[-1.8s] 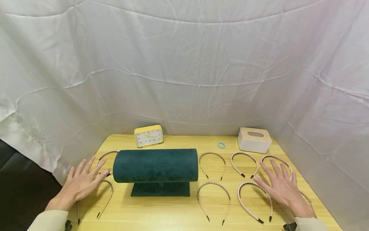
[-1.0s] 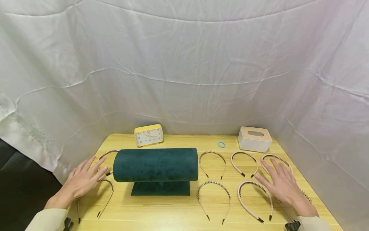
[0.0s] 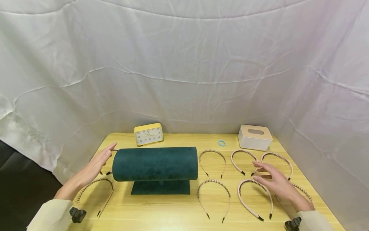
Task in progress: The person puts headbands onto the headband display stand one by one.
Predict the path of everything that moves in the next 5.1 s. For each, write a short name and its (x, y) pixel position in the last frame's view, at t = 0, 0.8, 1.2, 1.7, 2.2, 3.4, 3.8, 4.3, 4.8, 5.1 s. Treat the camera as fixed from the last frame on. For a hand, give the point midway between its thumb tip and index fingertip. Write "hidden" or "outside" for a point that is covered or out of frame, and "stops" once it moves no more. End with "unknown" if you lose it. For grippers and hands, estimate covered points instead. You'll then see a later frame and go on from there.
thick pink headband: (249, 180) (249, 180) (249, 180) (248, 180) (248, 180) (247, 176) (247, 175) (247, 175) (248, 175) (248, 171)
left hand: (114, 147) (121, 147) (123, 150) stops
right hand: (254, 169) (252, 176) (250, 177) (250, 178) (250, 180) (250, 176) (252, 175) (252, 175) (254, 176) (256, 173)

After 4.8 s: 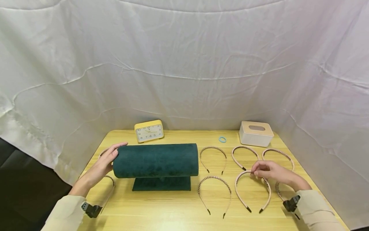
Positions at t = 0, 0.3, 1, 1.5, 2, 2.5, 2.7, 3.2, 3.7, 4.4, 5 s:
thick pink headband: (248, 171) (249, 168) (252, 160) (250, 151) (244, 147) (239, 146) (235, 146) (222, 149) (207, 151) (201, 154) (197, 155)
right hand: (255, 172) (257, 170) (260, 164) (257, 156) (248, 151) (241, 149) (237, 149) (223, 150) (207, 150) (199, 151) (196, 150)

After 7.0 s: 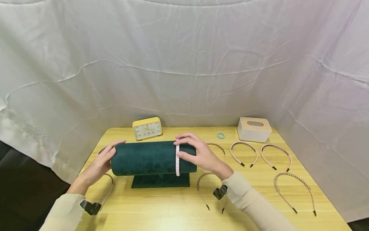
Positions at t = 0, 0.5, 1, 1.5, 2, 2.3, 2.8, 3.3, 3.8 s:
thick pink headband: (178, 155) (178, 155) (171, 156) (162, 157) (162, 156) (159, 156) (150, 157) stops
right hand: (177, 150) (178, 150) (172, 151) (163, 152) (162, 149) (160, 150) (151, 150) stops

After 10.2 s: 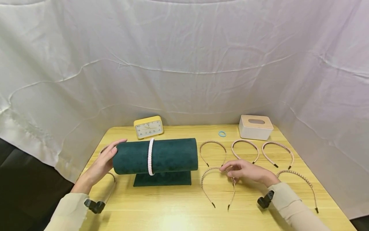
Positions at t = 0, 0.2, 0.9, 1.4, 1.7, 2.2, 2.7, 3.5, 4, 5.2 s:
thin pink spiral headband: (218, 168) (218, 167) (220, 166) (222, 163) (223, 161) (224, 159) (223, 149) (208, 139) (195, 147) (193, 152)
right hand: (225, 172) (226, 172) (229, 170) (229, 167) (229, 166) (227, 162) (224, 151) (208, 139) (195, 144) (195, 147)

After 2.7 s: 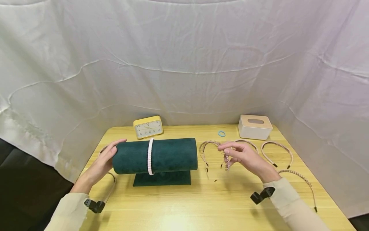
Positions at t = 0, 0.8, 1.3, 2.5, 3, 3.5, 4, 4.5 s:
thin pink spiral headband: (223, 149) (208, 139) (195, 147) (193, 151) (186, 153) (179, 154) stops
right hand: (223, 151) (207, 138) (195, 144) (195, 147) (188, 148) (180, 148) (179, 147) (177, 147)

